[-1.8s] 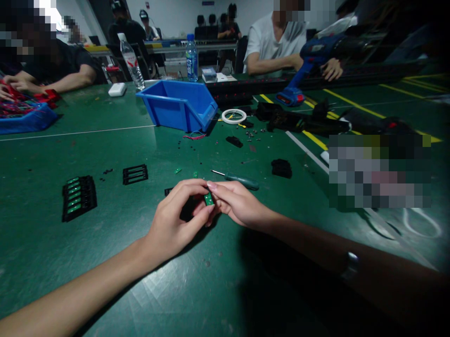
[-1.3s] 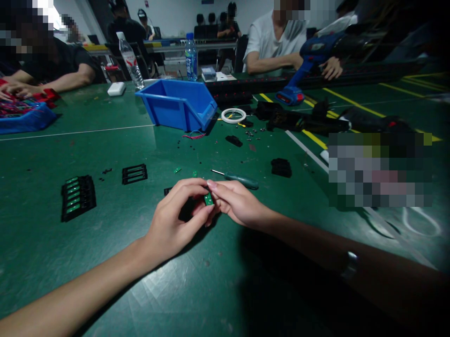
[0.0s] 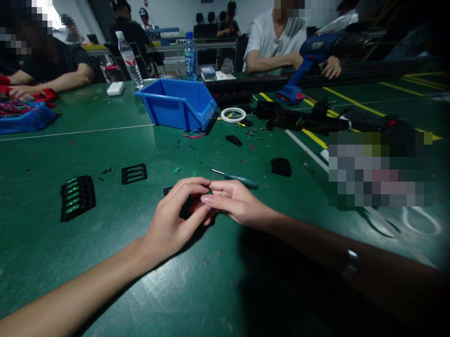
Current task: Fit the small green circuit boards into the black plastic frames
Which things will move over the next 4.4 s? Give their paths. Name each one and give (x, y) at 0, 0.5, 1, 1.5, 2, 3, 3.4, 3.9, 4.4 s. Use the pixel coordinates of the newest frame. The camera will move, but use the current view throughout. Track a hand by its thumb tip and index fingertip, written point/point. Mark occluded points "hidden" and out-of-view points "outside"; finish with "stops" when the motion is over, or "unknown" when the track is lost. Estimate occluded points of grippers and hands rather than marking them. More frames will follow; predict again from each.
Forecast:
left hand: (209, 206)/(211, 195) (208, 205)/(211, 187) (210, 206)/(215, 182) (215, 215)/(213, 180) (221, 216)/(219, 187) (220, 212)/(219, 183) (220, 211)/(213, 178) (205, 204)/(209, 189) (207, 203)/(211, 189)
right hand: (201, 200)/(198, 202) (200, 198)/(194, 199) (202, 197)/(198, 200) (200, 199)/(196, 200) (197, 212)/(188, 208) (196, 208)/(184, 205) (196, 205)/(187, 206) (205, 186)/(192, 197) (206, 182)/(193, 194)

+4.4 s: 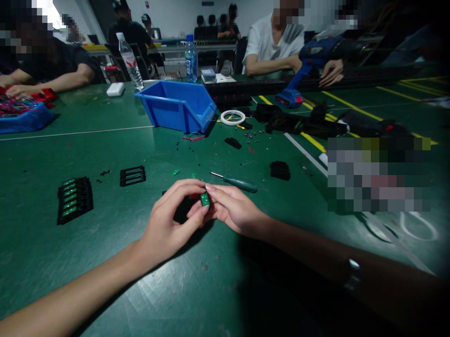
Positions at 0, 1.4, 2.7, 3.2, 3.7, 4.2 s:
right hand: (205, 185)/(192, 197) (200, 200)/(195, 204) (205, 190)/(197, 203) stops

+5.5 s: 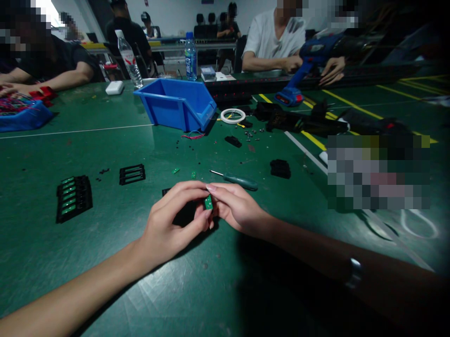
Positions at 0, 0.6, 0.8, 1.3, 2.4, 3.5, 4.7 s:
left hand: (206, 213)/(212, 197) (205, 211)/(210, 197) (204, 211)/(209, 196) (204, 209)/(208, 195) (204, 210)/(210, 197) (204, 210)/(209, 196) (207, 211)/(207, 188)
right hand: (206, 187)/(199, 201) (205, 188)/(199, 201) (205, 188)/(201, 201) (204, 188)/(200, 200) (204, 188)/(201, 200) (205, 189)/(201, 199) (200, 198)/(195, 199)

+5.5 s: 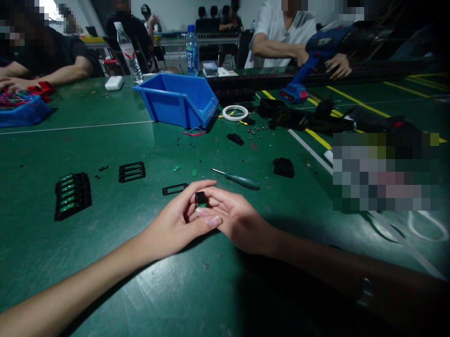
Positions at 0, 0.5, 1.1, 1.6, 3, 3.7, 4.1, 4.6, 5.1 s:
left hand: (220, 217)/(218, 185) (218, 213)/(221, 189) (217, 212)/(220, 184) (218, 211)/(220, 183) (218, 211)/(216, 183) (204, 205)/(208, 191) (206, 206)/(208, 195) stops
right hand: (195, 214)/(188, 208) (196, 212)/(189, 203) (195, 210)/(189, 205) (195, 211)/(188, 205) (194, 207)/(188, 206) (209, 184)/(194, 194) stops

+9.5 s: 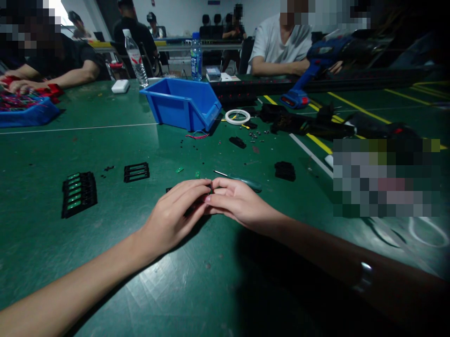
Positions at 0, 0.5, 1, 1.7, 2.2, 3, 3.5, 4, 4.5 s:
left hand: (207, 206)/(215, 192) (207, 208)/(215, 192) (216, 213)/(215, 181) (223, 213)/(225, 205) (224, 213)/(228, 202) (224, 214)/(229, 194) (223, 215)/(230, 194) (223, 213)/(230, 192) (222, 211)/(223, 203)
right hand: (202, 202)/(208, 195) (201, 202)/(197, 201) (202, 201)/(199, 201) (203, 213)/(189, 206) (203, 212)/(189, 205) (203, 213)/(191, 206) (202, 214)/(191, 207) (202, 212)/(191, 207) (200, 210)/(189, 206)

